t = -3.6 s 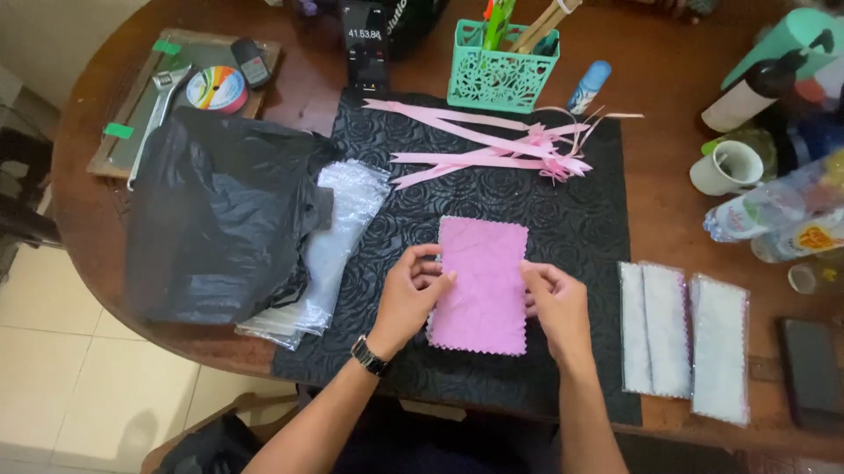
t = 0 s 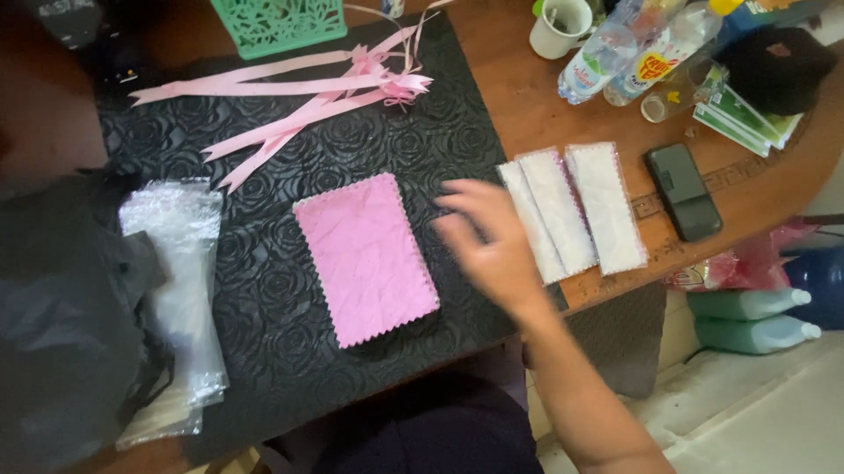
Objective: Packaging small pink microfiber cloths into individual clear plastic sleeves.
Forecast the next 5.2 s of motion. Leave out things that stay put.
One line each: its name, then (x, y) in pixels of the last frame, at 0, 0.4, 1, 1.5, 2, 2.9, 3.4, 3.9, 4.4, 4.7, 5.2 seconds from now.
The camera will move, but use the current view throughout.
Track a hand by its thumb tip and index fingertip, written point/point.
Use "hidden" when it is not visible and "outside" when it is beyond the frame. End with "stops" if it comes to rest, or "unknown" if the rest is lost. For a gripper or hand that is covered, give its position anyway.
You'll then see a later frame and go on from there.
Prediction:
pink and grey cloth: (605, 208) (593, 207) (532, 251) (378, 377) (372, 401) (329, 360) (431, 276) (370, 365) (284, 414) (239, 390) (196, 330)
clear plastic sleeve: (604, 205) (592, 203) (531, 241) (378, 365) (366, 395) (311, 377) (261, 409) (164, 397) (171, 425) (117, 432) (80, 378)
black plastic bag: (66, 323) (66, 323) (66, 323) (66, 323) (66, 323) (66, 323) (66, 323) (66, 323) (66, 323) (66, 323) outside
right hand: (443, 222)/(445, 203) (586, 205)/(604, 183) (539, 251)/(540, 233) (434, 311)/(418, 286) (398, 322)/(389, 324) (372, 293)/(371, 292) (410, 149)/(384, 155) (335, 329)/(335, 339) (242, 366)/(236, 354) (190, 353)/(190, 342) (135, 299)/(151, 282)

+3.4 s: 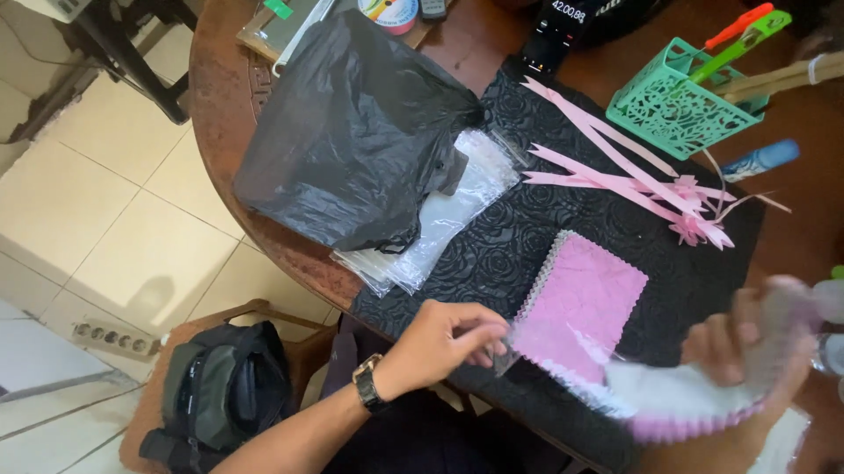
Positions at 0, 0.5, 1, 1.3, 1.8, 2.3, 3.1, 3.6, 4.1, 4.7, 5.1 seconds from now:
pink and grey cloth: (719, 388) (570, 387) (519, 360) (506, 315) (479, 248) (521, 257) (529, 302) (592, 316) stops
clear plastic sleeve: (547, 348) (466, 273) (462, 294) (459, 271) (423, 213) (436, 207) hidden hidden hidden hidden hidden
left hand: (495, 334)/(511, 333) (452, 274)/(469, 296) (463, 305)/(464, 324) (434, 285)/(437, 289) (363, 216)/(364, 207) (424, 251)/(416, 234) (556, 311)/(536, 320) (589, 282)/(571, 270) (578, 278)/(566, 254) (578, 317)/(563, 277) (572, 317)/(562, 280)
right hand: (788, 301)/(760, 285) (555, 338)/(538, 342) (510, 301)/(494, 288) (489, 262)/(480, 253) (464, 196)/(468, 193) (527, 206)/(534, 195) (592, 331)/(599, 292) (639, 319)/(626, 318) (624, 334)/(625, 331) (627, 313)/(635, 315) (627, 309)/(637, 304)

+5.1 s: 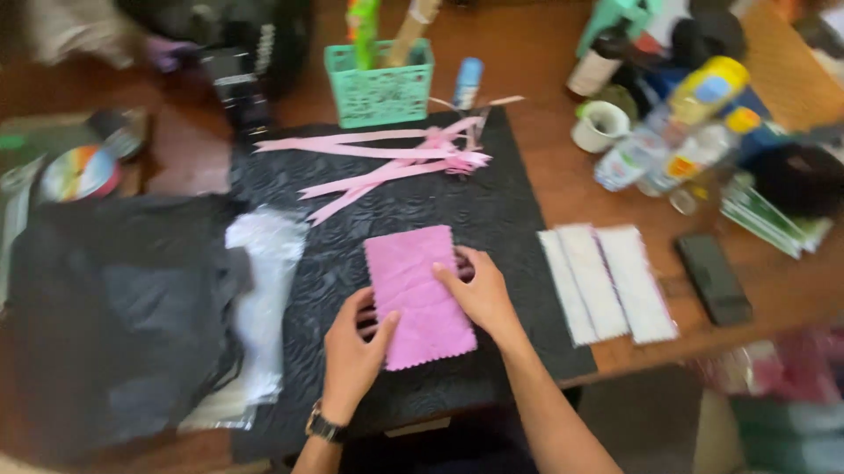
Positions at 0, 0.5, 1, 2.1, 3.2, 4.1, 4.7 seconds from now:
pink and grey cloth: (637, 283) (630, 271) (572, 297) (418, 397) (493, 294) (506, 329) (428, 299)
pink and grey cloth: hidden (631, 271) (575, 296) (386, 414) (331, 388) (286, 377) (286, 377)
clear plastic sleeve: (637, 280) (629, 268) (573, 293) (414, 383) (335, 371) (288, 358) (288, 358)
left hand: (395, 316)/(375, 291) (383, 347)/(372, 325) (425, 352)/(423, 340) (411, 386)/(408, 386) (332, 353)/(332, 351) (473, 343)/(475, 333) (389, 282)/(370, 257)
right hand: (440, 269)/(455, 254) (618, 273)/(634, 266) (620, 284)/(577, 274) (475, 331)/(465, 311) (503, 289)/(506, 284) (534, 313)/(526, 311) (445, 261)/(448, 258)

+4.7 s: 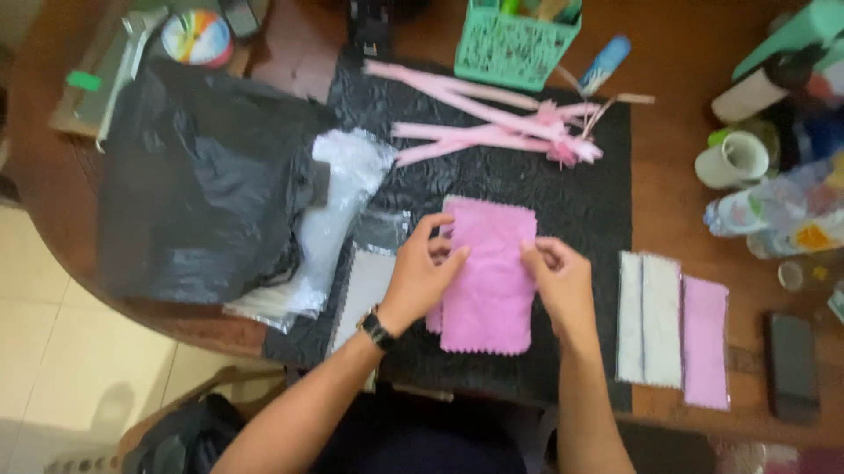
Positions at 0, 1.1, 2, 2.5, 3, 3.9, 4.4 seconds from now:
pink and grey cloth: (364, 300) (364, 300) (347, 312) (270, 354) (302, 369) (512, 245) (416, 342)
clear plastic sleeve: (369, 283) (369, 283) (354, 293) (302, 328) (341, 349) (339, 361) (327, 303)
left hand: (466, 248)/(452, 216) (465, 247)/(478, 222) (374, 307)/(363, 290) (358, 309)/(327, 262) (389, 338)/(386, 343) (374, 343)/(390, 335) (356, 300)/(371, 292)
right hand: (523, 247)/(525, 244) (530, 280)/(532, 262) (388, 226)/(386, 215) (351, 262)/(360, 270) (395, 307)/(391, 321) (613, 220)/(602, 204) (437, 264)/(430, 244)

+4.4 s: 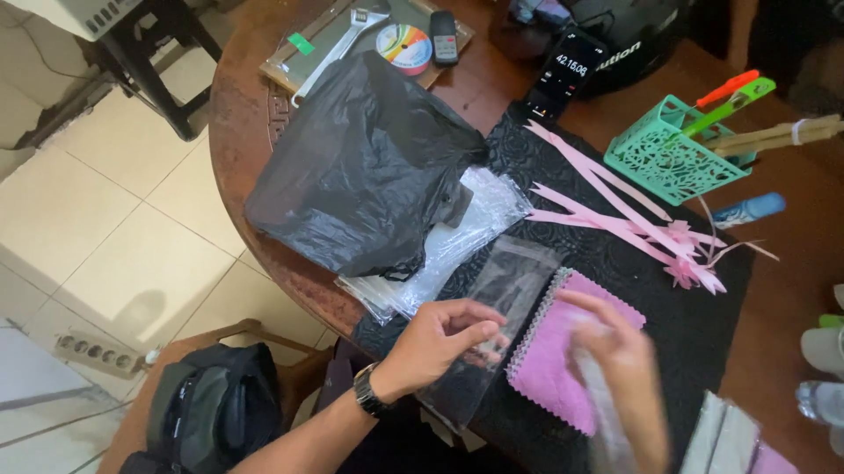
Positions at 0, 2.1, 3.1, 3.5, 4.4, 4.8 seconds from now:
pink and grey cloth: (600, 402) outside (620, 411) (583, 351) (587, 341) (587, 341)
clear plastic sleeve: (491, 323) (506, 280) hidden hidden hidden hidden
pink and grey cloth: (736, 441) (736, 441) (736, 441) (736, 441) (749, 465) outside
clear plastic sleeve: (736, 438) (736, 438) (736, 438) (736, 438) (750, 463) (757, 469)
right hand: (573, 327)/(561, 304) outside (630, 404)/(622, 411) (621, 356)/(615, 362) (725, 468)/(741, 466) outside

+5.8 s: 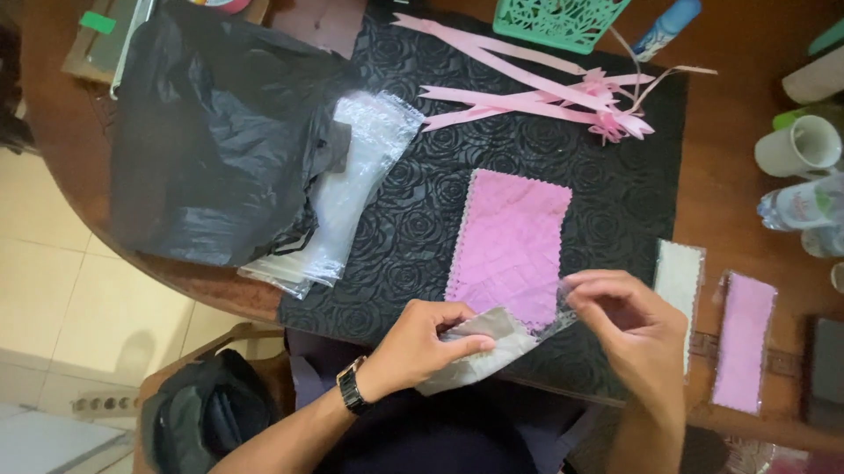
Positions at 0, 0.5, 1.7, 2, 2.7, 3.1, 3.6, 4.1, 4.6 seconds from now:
pink and grey cloth: (477, 350) (489, 360) (668, 286) (406, 301) (386, 208) (386, 206) (418, 250) (492, 259) (557, 298)
clear plastic sleeve: (504, 342) (502, 356) (393, 271) (378, 217) (336, 199) (336, 189) hidden hidden hidden
black plastic bag: (227, 134) (227, 134) (227, 134) (227, 134) (206, 128) (220, 137) (223, 145) stops
left hand: (492, 346)/(476, 346) (494, 364)/(483, 356) (394, 269)/(402, 273) (364, 240)/(376, 239) (242, 219)/(233, 211) (310, 244)/(296, 224) (430, 261)/(433, 255) (515, 280)/(494, 262) (521, 282)/(524, 268)
right hand: (571, 298)/(573, 296) (539, 351)/(523, 338) (703, 251)/(687, 264) (389, 260)/(382, 240) (357, 163)/(365, 162) (362, 156)/(371, 154) (434, 192)/(433, 187) (507, 283)/(502, 274) (566, 271)/(557, 275)

